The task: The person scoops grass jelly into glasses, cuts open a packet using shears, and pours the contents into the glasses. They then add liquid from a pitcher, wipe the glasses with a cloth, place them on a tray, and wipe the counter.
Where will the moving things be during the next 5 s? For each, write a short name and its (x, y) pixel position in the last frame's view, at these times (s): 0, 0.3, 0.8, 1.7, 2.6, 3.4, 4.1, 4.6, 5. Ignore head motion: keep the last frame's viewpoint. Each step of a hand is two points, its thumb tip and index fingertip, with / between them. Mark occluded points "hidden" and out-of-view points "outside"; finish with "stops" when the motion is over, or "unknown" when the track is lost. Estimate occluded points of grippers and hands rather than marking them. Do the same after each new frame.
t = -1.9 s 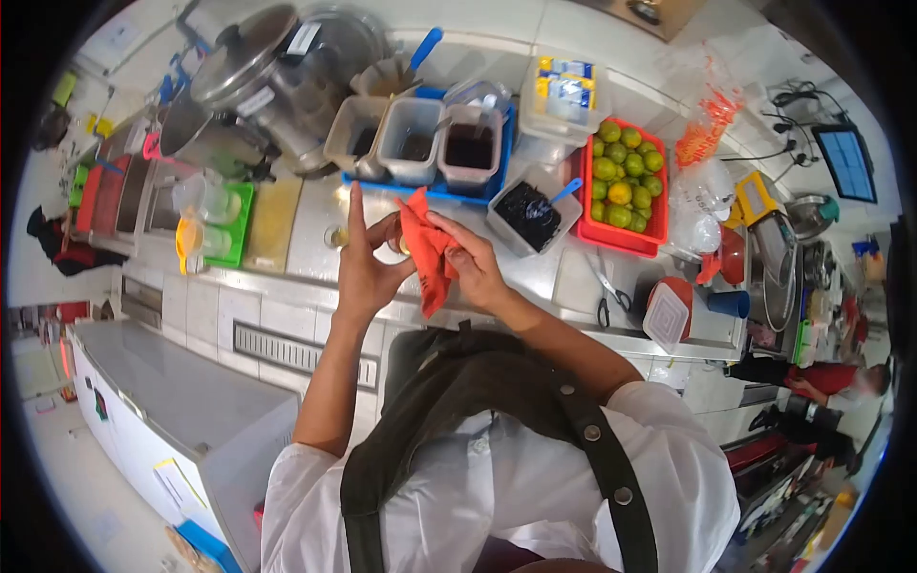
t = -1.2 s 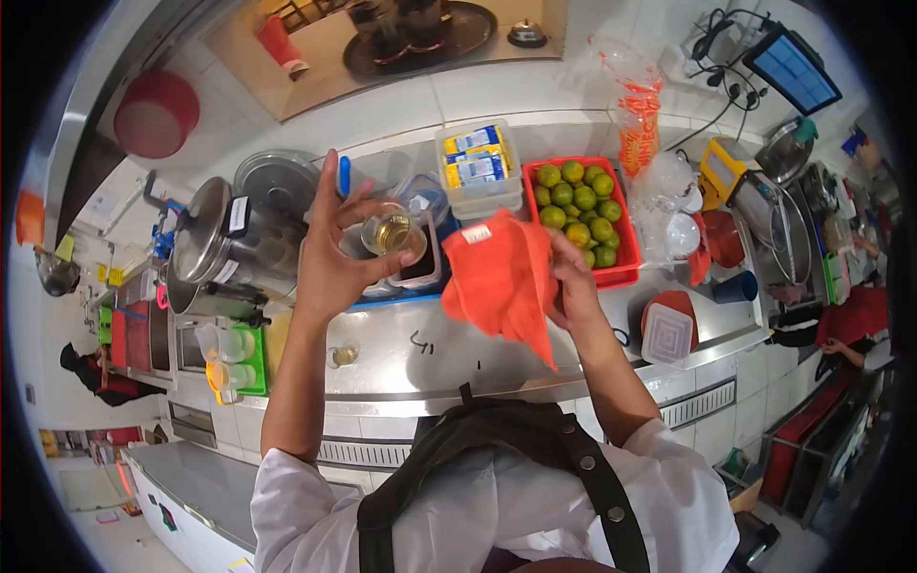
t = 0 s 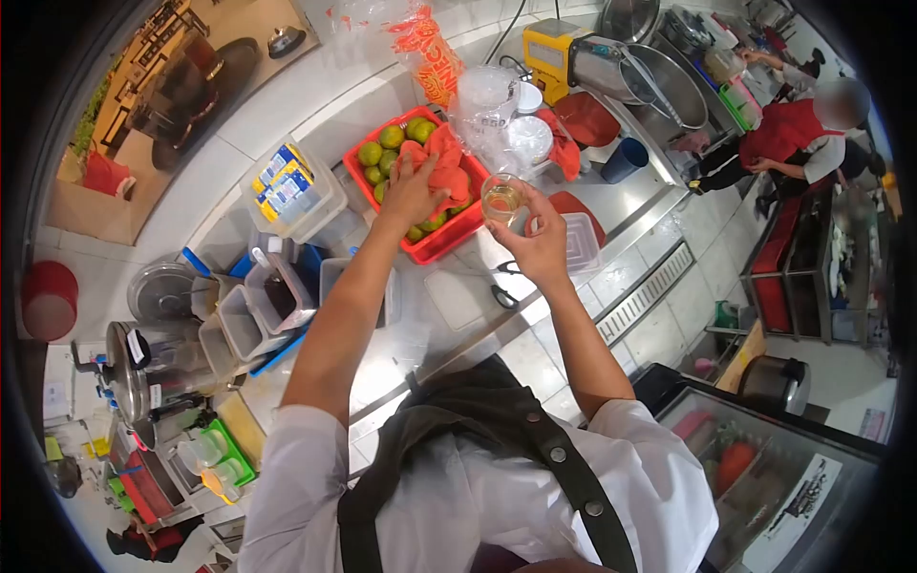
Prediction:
orange cloth: (441, 160) (441, 174) (437, 180) (411, 206) (317, 427) (314, 401) (343, 457) (271, 450) (253, 413)
small glass of yellow syrup: (503, 198) (525, 203) (475, 193) (392, 161) (229, 52) hidden hidden hidden hidden
small glass of yellow syrup: (285, 411) (285, 411) (285, 411) (285, 411) (285, 411) (285, 411) (285, 411) (284, 416) (267, 415)
left hand: (432, 188)/(430, 152) (432, 175)/(422, 160) (434, 199)/(429, 186) (409, 193)/(404, 184) (295, 450)/(294, 429) (311, 354)/(320, 334) (316, 468)/(314, 444) (264, 465)/(259, 455) (248, 433)/(240, 415)
right hand: (489, 225)/(508, 183) (512, 223)/(533, 179) (463, 221)/(479, 169) (383, 189)/(388, 142) (222, 59)/(237, 40) (313, 11)/(308, 6) (279, 438)/(272, 427) (285, 429)/(268, 410) (268, 435)/(250, 405)

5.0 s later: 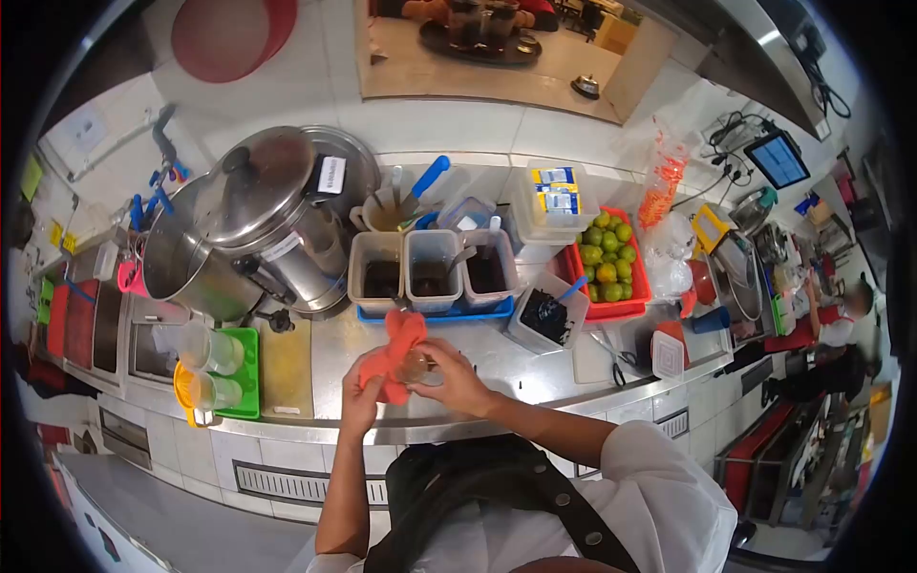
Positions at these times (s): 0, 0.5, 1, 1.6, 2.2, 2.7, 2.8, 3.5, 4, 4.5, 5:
orange cloth: (396, 355) (477, 337) (512, 352) (443, 429) (421, 449) (427, 449) (433, 448) (441, 394) (481, 389) (495, 351) (494, 354)
small glass of yellow syrup: (415, 367) (532, 333) (563, 299) (542, 76) (524, 48) (509, 38) hidden hidden hidden hidden hidden
left hand: (382, 373)/(384, 348) (506, 321)/(508, 308) (539, 300)/(546, 293) (415, 412)/(424, 408) (389, 433)/(400, 426) (405, 435)/(409, 421) (412, 432)/(415, 415) (501, 327)/(500, 303) (579, 336)/(568, 315) (574, 337)/(563, 308) (530, 346)/(520, 324)
right hand: (411, 388)/(414, 345) (533, 354)/(541, 313) (568, 318)/(571, 279) (539, 81)/(550, 67) (517, 45)/(534, 46) (513, 32)/(508, 14) (503, 30)/(494, 10) (602, 147)/(603, 129) (709, 218)/(720, 183) (607, 362)/(596, 289) (558, 344)/(541, 309)

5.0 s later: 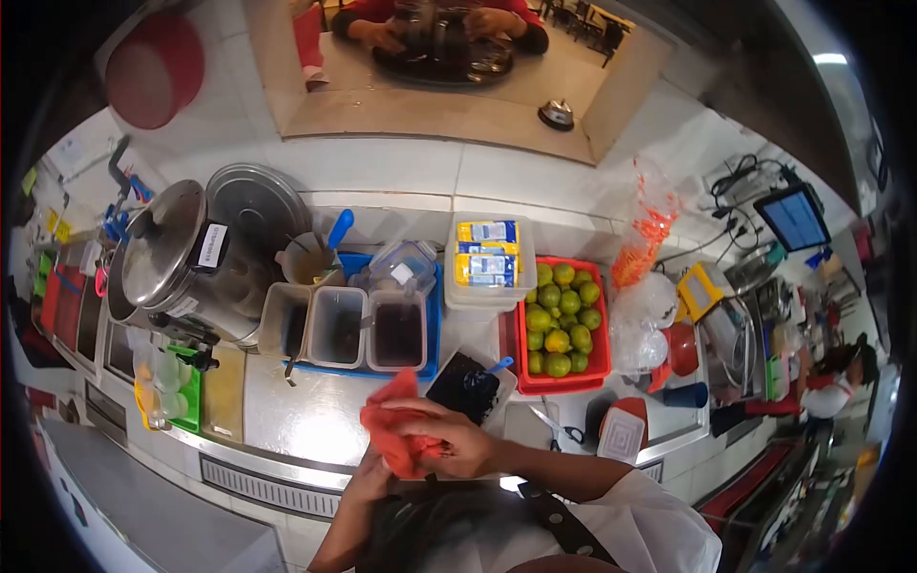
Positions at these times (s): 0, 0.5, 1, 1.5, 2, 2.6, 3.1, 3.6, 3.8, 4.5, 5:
orange cloth: (398, 425) (414, 400) (443, 412) (559, 311) stops
black-handled shears: (562, 431) (562, 431) (562, 431) (562, 431) (562, 431) (562, 431) (556, 443) (581, 438) stops
translucent square container lid: (532, 425) (532, 425) (532, 425) (532, 425) (532, 425) (532, 425) (531, 435) (549, 450) (538, 418) (477, 374) (477, 374)
left hand: (390, 454)/(405, 414) (291, 418)/(328, 373) (331, 479)/(386, 422) (343, 500)/(367, 485) (328, 521)/(340, 513) (302, 507)/(299, 500) (506, 454)/(514, 424) (535, 456)/(539, 445) (525, 455)/(546, 450) (404, 490)/(392, 472) (305, 548)/(319, 549)
right hand: (416, 462)/(392, 428) (399, 405)/(367, 351) (393, 440)/(389, 392) (579, 390)/(576, 342) (398, 495)/(394, 490) (483, 439)/(500, 415) (560, 457)/(570, 443) (576, 443)/(577, 432) (579, 413)/(566, 394) (441, 483)/(437, 468) (257, 531)/(230, 484)

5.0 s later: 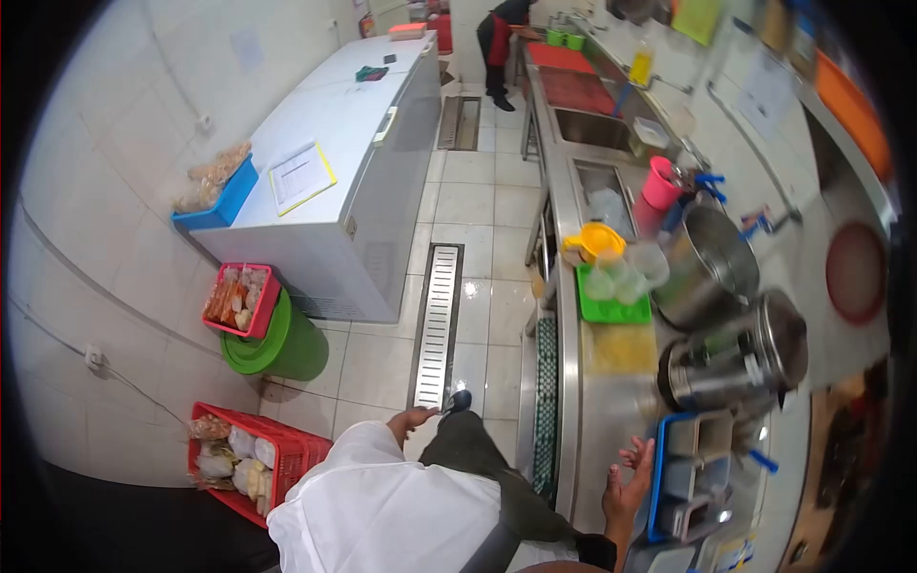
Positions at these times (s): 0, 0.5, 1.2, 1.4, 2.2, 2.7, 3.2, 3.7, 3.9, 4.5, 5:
teal green rag: (371, 73) (371, 73) (371, 73) (372, 69) (490, 168) (247, 444) outside outside outside (649, 436) (649, 433)
left hand: (441, 408)/(428, 413) (426, 189)/(416, 178) (381, 79)/(378, 72) (366, 70)/(362, 67) (467, 128)/(481, 141) (486, 222)/(492, 228) (547, 316)/(551, 322) (501, 346)/(507, 346) (486, 350)/(493, 349) (473, 360)/(483, 355) (464, 350)/(469, 352)
right hand: (612, 466)/(652, 438) (519, 336)/(528, 342) (470, 94)/(472, 96) (491, 150)/(490, 156) (482, 159)/(491, 162) (258, 448)/(228, 453) outside outside outside (633, 421)/(652, 426) (654, 453)/(650, 447)

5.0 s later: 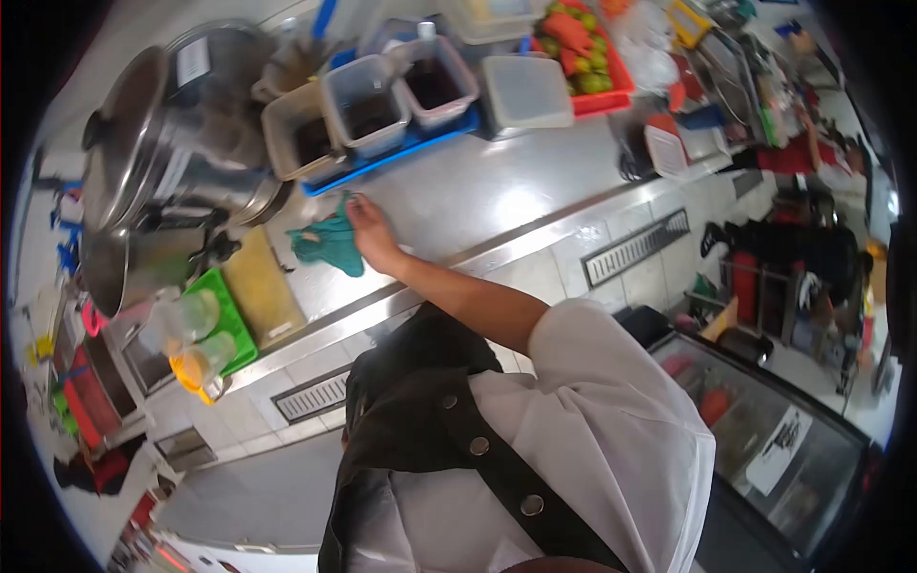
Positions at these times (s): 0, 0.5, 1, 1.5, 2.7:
teal green rag: (330, 241) (602, 188) (415, 278) (331, 286) (450, 311)
left hand: (360, 424)/(358, 414) (351, 394)/(354, 385) (346, 405)/(349, 397) (314, 383)/(316, 378) (626, 259)/(626, 253)
right hand: (354, 201)/(349, 199) (612, 182)/(609, 175) (424, 304)/(423, 253) (354, 296)/(350, 260) (656, 230)/(648, 228)

